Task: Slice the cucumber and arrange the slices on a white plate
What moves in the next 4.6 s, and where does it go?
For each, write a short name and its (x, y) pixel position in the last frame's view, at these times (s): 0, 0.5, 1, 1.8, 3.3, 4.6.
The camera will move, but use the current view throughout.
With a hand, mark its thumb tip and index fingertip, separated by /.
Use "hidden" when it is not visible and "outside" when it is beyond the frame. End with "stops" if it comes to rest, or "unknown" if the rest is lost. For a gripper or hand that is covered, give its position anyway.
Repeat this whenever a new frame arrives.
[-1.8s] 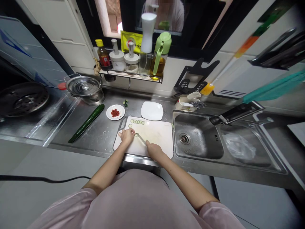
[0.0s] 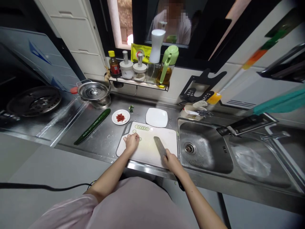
kitchen knife: (162, 149) (162, 148) (163, 146) (162, 147) (152, 150) (149, 145)
cucumber slice: (140, 139) (134, 133) stops
cucumber slice: (148, 129) (148, 129) (148, 129) (148, 131) (143, 139) (143, 139)
left hand: (138, 138)/(138, 138) (132, 132)/(133, 132) (141, 130)/(141, 129) (146, 130)/(148, 131) (140, 137)/(141, 138) (140, 137)/(142, 137)
right hand: (165, 156)/(164, 153) (166, 155)/(164, 151) (167, 154)/(166, 149) (167, 155)/(165, 152) (159, 158)/(157, 156) (156, 153)/(153, 150)

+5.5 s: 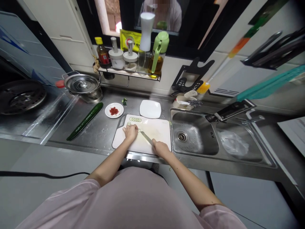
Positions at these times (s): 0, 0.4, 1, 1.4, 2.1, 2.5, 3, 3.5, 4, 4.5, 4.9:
kitchen knife: (148, 139) (151, 138) (151, 138) (151, 138) (156, 136) (154, 136) (150, 139) (150, 139) (148, 137) stops
cucumber slice: (139, 130) (133, 129) (128, 127) stops
cucumber slice: (140, 120) (140, 120) (140, 120) (140, 120) (140, 120) (141, 130) stops
left hand: (137, 129)/(138, 129) (131, 128)/(132, 128) (126, 126)/(127, 125) (131, 123)/(132, 122) (139, 119)/(141, 120) (140, 129)/(141, 129) stops
right hand: (155, 146)/(153, 143) (156, 145)/(155, 143) (156, 145)/(156, 143) (157, 145)/(156, 143) (161, 143)/(160, 142) (159, 144)/(158, 142) (156, 146)/(154, 144) (157, 145)/(154, 143) (156, 144)/(152, 142) stops

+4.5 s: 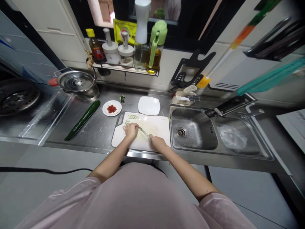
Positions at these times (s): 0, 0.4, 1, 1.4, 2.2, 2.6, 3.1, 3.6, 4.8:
kitchen knife: (146, 134) (146, 134) (148, 136) (154, 134) (155, 132) (157, 133) (157, 133) (153, 134) (148, 138)
cucumber slice: (140, 129) (140, 129) (140, 129) (140, 129) (127, 126) stops
cucumber slice: (137, 118) (137, 118) (137, 118) (137, 118) (137, 118) (137, 118) (136, 117) (140, 129) (139, 130)
left hand: (137, 127)/(139, 128) (137, 127)/(139, 128) (138, 127)/(139, 128) (139, 129)/(140, 129) (125, 126)/(126, 126) (134, 119)/(135, 117) (136, 117)/(138, 117) (138, 128)/(140, 127) (137, 128)/(138, 128)
right hand: (154, 140)/(151, 138) (154, 140)/(151, 139) (156, 143)/(153, 140) (158, 142)/(158, 140) (159, 139)/(159, 138) (161, 140)/(161, 139) (161, 141)/(161, 139) (158, 143)/(158, 141) (156, 145)/(153, 142)

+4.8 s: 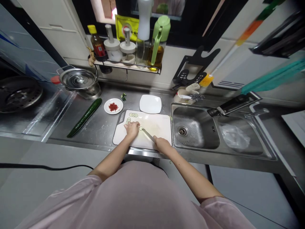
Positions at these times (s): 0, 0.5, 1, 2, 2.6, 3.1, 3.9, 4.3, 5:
kitchen knife: (150, 136) (149, 135) (150, 135) (147, 133) (149, 136) (157, 137) (159, 133) stops
cucumber slice: (141, 128) (140, 128) (140, 129) (141, 128) (140, 128) (142, 129) (128, 127) hidden hidden
left hand: (138, 126)/(139, 126) (138, 126)/(140, 126) (138, 126)/(140, 126) (138, 126)/(140, 126) (138, 126)/(139, 126) (140, 128)/(141, 129) (125, 126)/(127, 125) (127, 124)/(127, 122) (136, 115)/(137, 115)
right hand: (157, 143)/(154, 141) (158, 143)/(154, 141) (157, 142)/(154, 140) (155, 141)/(152, 138) (158, 144)/(154, 141) (162, 145)/(162, 143) (163, 140)/(163, 139) stops

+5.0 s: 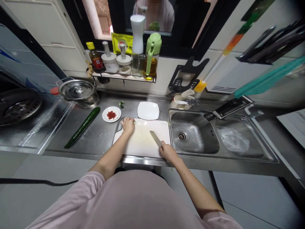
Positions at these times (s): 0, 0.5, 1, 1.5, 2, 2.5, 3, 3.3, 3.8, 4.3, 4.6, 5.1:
kitchen knife: (157, 139) (157, 139) (148, 143) (148, 143) (149, 143) (147, 142) (146, 141) (146, 141) (148, 143) (147, 142) (150, 145) (158, 141)
cucumber slice: (134, 122) (140, 134) (139, 137) stops
left hand: (134, 123)/(135, 122) (139, 133)/(140, 132) (137, 134)/(138, 134) (137, 133)/(138, 134) (137, 133)/(138, 134) (137, 133)/(138, 134) (137, 132)/(138, 134) (137, 133)/(138, 134) (137, 133)/(138, 134) (137, 133)/(138, 134) (137, 133)/(139, 134) (139, 135)/(141, 136)
right hand: (162, 147)/(162, 145) (161, 147)/(161, 145) (156, 151)/(154, 148) (156, 151)/(153, 149) (157, 150)/(153, 148) (155, 149)/(152, 146) (154, 148)/(151, 146) (154, 148)/(151, 145) (156, 151)/(153, 148) (155, 150)/(152, 147) (158, 154)/(155, 151) (162, 149)/(162, 147)

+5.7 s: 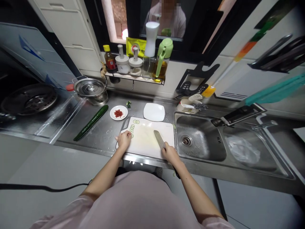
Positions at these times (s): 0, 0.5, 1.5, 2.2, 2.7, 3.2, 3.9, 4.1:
kitchen knife: (160, 141) (161, 140) (163, 140) (159, 141) (154, 144) (154, 144) (152, 142) (152, 142)
cucumber slice: (138, 122) (138, 122) (137, 122) (147, 135) stops
left hand: (130, 135)/(131, 134) (129, 134)/(130, 134) (137, 121)/(137, 119) (145, 133)/(145, 133) stops
right hand: (164, 148)/(164, 146) (165, 148)/(165, 146) (167, 148)/(166, 146) (164, 149)/(163, 147) (160, 153)/(158, 150) (160, 153)/(158, 150) (160, 152)/(157, 149) (159, 151)/(156, 148)

